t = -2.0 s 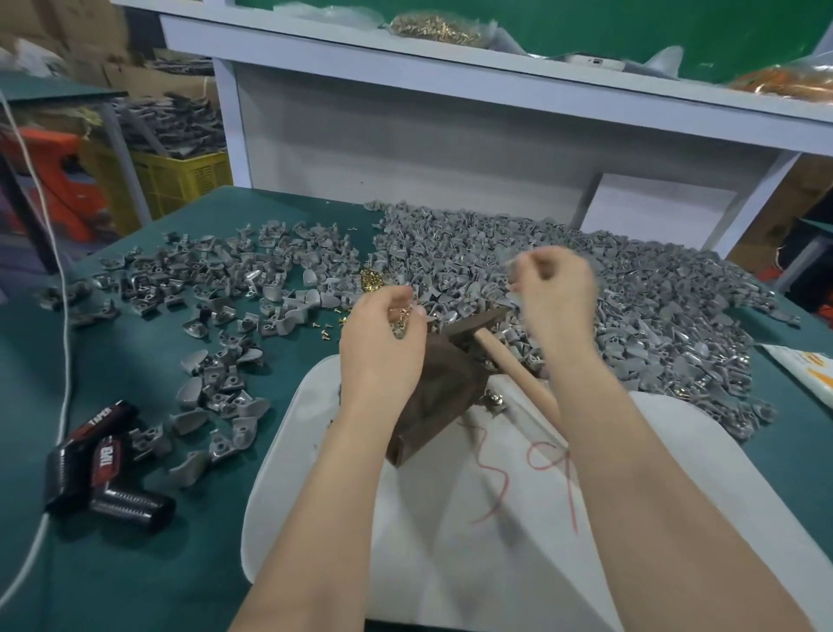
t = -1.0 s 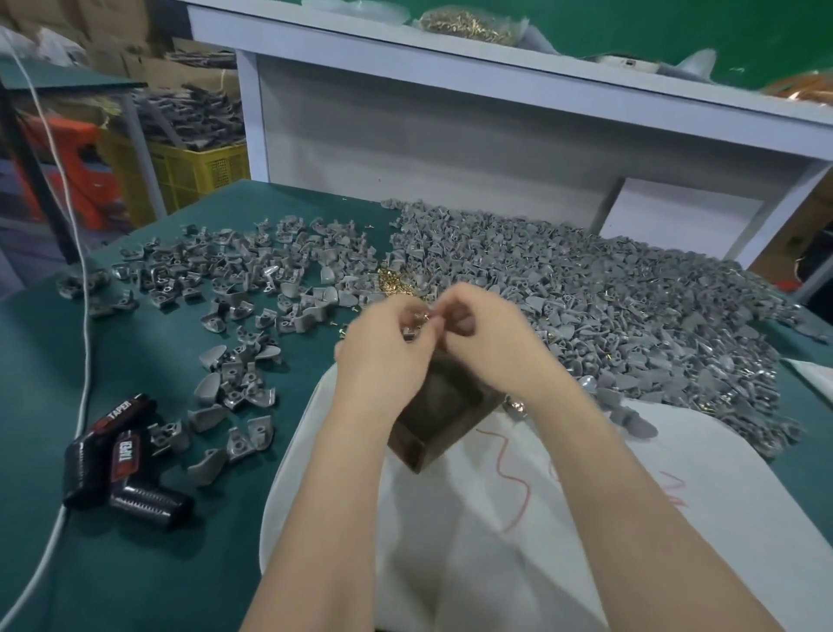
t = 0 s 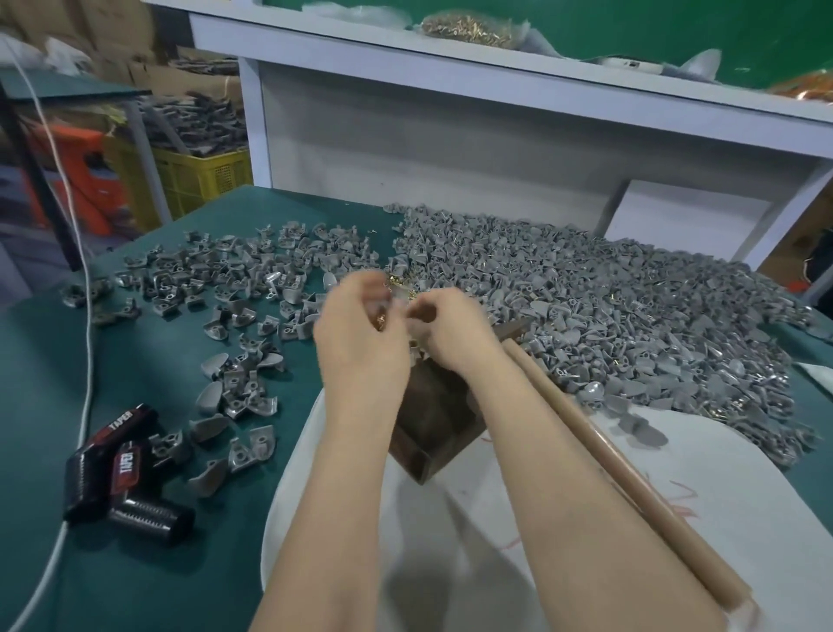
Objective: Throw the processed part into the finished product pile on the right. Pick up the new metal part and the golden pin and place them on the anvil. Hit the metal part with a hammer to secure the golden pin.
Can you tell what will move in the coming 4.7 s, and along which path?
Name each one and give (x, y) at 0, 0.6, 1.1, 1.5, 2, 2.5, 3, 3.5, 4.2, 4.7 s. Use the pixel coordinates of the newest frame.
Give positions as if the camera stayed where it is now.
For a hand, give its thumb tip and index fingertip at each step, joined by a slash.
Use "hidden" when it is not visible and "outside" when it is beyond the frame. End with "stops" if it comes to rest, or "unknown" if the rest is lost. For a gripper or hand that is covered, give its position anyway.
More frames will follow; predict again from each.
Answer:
wooden-handled hammer: (596, 439) (596, 439) (596, 439) (596, 439) (596, 439) (582, 420) (571, 405) (562, 392) (594, 400) (525, 377)
gray metal part: (400, 302) (373, 273) (478, 368) (489, 350) (470, 373) (464, 364) (465, 366) (468, 369) (461, 363) (456, 361)
left hand: (396, 294)/(394, 271) (368, 275)/(367, 270) (486, 364)/(479, 353) (481, 345)/(499, 349) (473, 374)/(472, 369) (454, 367)/(454, 380) (470, 367)/(464, 374) (462, 362)/(460, 365) (451, 359)/(451, 360) (454, 363)/(448, 368)
right hand: (405, 318)/(395, 319) (377, 303)/(372, 308) (515, 355)/(511, 345) (493, 345)/(494, 334) (480, 364)/(472, 365) (486, 355)/(473, 358) (479, 357)/(480, 374) (532, 381)/(545, 391) (533, 363)/(496, 301) (461, 352)/(448, 350)

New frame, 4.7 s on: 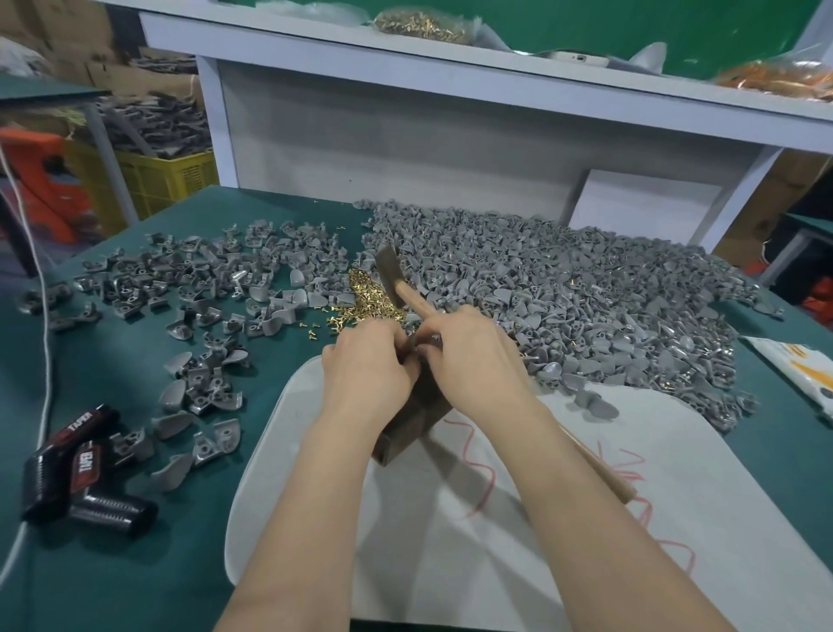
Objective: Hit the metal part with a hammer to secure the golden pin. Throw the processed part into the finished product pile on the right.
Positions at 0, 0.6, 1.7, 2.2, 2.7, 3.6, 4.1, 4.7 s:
wooden-handled hammer: (479, 358) (458, 341) (518, 334) (554, 393) (517, 325) (530, 391) stops
gray metal part: (418, 348) (416, 348) (423, 351) (418, 355) (419, 350) (438, 325) hidden hidden
left hand: (414, 350)/(408, 355) (416, 347)/(407, 356) (409, 350)/(413, 357) (412, 347)/(414, 353) (410, 346)/(410, 356) (421, 332)/(430, 333) (291, 293)/(273, 275) (266, 301)/(240, 285)
right hand: (420, 338)/(408, 337) (419, 341)/(410, 348) (497, 333)/(480, 269) (482, 360)/(455, 313) (495, 328)/(469, 262) (432, 318)/(431, 307) (332, 301)/(318, 279) (285, 299)/(284, 301)

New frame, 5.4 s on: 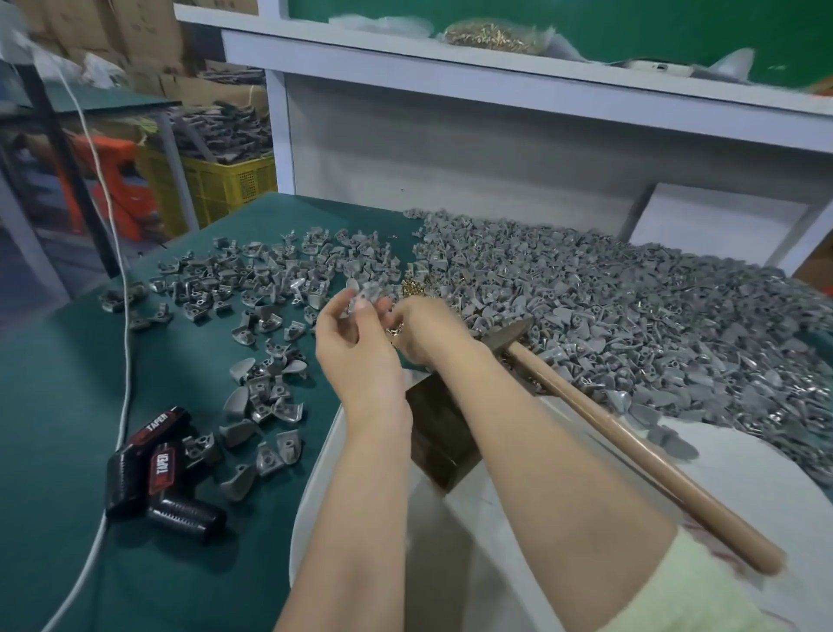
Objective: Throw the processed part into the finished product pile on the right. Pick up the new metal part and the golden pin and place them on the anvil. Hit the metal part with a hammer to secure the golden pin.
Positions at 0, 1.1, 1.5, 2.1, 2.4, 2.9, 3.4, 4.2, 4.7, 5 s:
wooden-handled hammer: (609, 425) (609, 425) (609, 425) (609, 425) (609, 425) (609, 425) (609, 425) (612, 416) (592, 374) (539, 355)
gray metal part: (355, 304) (392, 300) (397, 300) (472, 316) (492, 373) (487, 374) (489, 374) (491, 374) (489, 367) (481, 366)
left hand: (354, 301)/(357, 288) (407, 290)/(391, 281) (406, 295)/(411, 276) (465, 318)/(468, 311) (482, 363)/(493, 364) (479, 363)/(485, 364) (460, 364)/(472, 379) (479, 363)/(484, 373) (473, 363)/(476, 367) (478, 362)/(474, 375)
right hand: (399, 334)/(392, 328) (388, 312)/(386, 311) unknown

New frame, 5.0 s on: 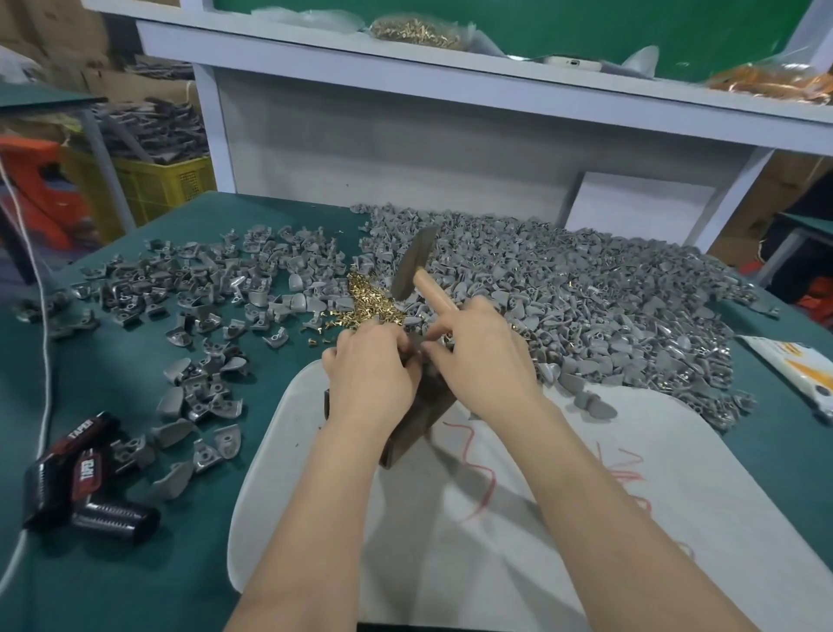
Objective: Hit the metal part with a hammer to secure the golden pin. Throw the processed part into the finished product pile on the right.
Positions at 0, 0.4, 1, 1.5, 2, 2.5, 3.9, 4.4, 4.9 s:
wooden-handled hammer: (469, 332) (481, 356) (463, 340) (467, 338) (528, 344) (562, 395) (445, 322) stops
gray metal part: (419, 348) (420, 346) (421, 345) (420, 345) (427, 350) (425, 354) (434, 302) hidden hidden
gray metal part: (234, 365) (234, 365) (234, 365) (234, 365) (234, 365) (234, 365) (234, 365) (292, 321) (348, 278)
left hand: (417, 345)/(413, 357) (416, 342)/(413, 350) (420, 337)/(412, 349) (418, 339)/(411, 354) (412, 344)/(418, 354) (413, 343)/(418, 354) (409, 317)/(407, 301) (318, 250)/(311, 220) (344, 277)/(329, 252)
right hand: (421, 337)/(420, 324) (419, 333)/(414, 317) (427, 334)/(417, 311) (427, 337)/(417, 331) (503, 331)/(491, 270) (489, 351)/(459, 302) (440, 288)/(433, 291) unknown

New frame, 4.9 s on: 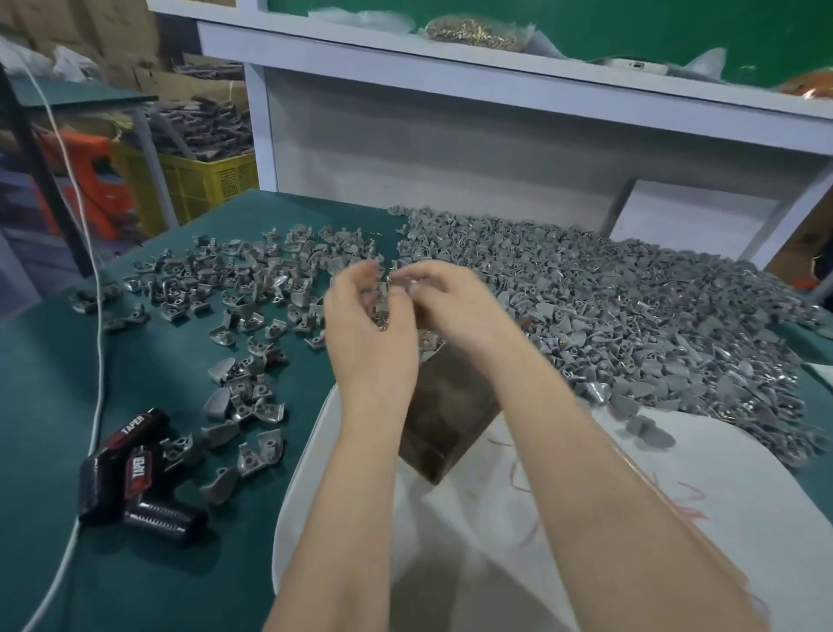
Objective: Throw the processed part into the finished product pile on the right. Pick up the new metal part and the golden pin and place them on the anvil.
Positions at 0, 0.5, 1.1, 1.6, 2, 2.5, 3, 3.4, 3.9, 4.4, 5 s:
gray metal part: (394, 285) (479, 326) (312, 292) (454, 305) (482, 376) (472, 372) stops
left hand: (394, 285)/(381, 259) (473, 326)/(478, 326) (312, 290)/(315, 295) (444, 304)/(442, 306) (472, 362)/(469, 366) (468, 362)/(471, 366) stops
right hand: (412, 286)/(390, 276) (484, 324)/(484, 328) (367, 326)/(365, 329) (474, 295)/(467, 290) (511, 357)/(510, 346) (472, 365)/(471, 366) (473, 359)/(475, 371) (471, 361)/(477, 372) (476, 362)/(469, 365) stops

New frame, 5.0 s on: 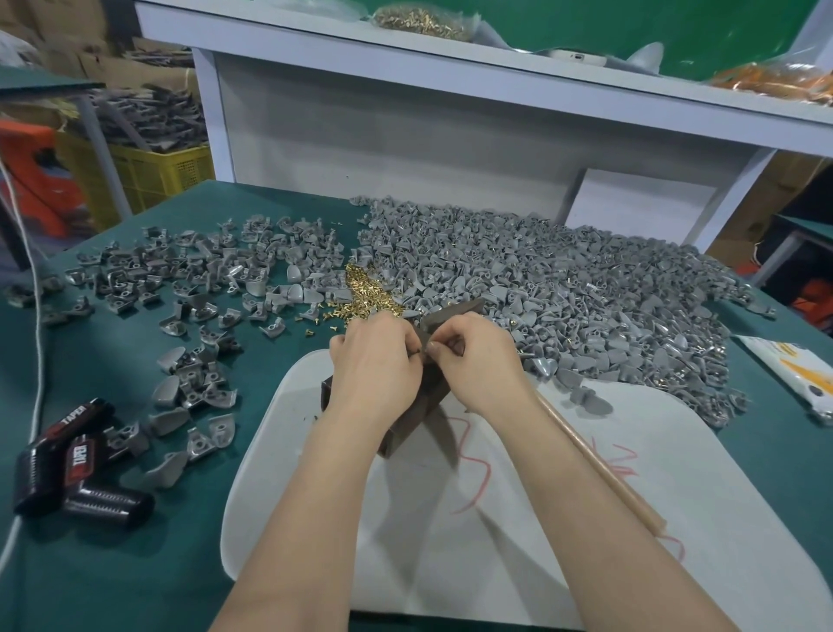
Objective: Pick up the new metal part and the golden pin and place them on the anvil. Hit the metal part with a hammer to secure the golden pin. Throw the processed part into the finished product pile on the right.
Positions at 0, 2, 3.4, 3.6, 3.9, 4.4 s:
wooden-handled hammer: (562, 425) (530, 354) (546, 415) stops
gray metal part: (221, 430) (221, 430) hidden (376, 327) (422, 346) (418, 359)
right hand: (430, 340)/(427, 345) (514, 348)/(505, 300) unknown

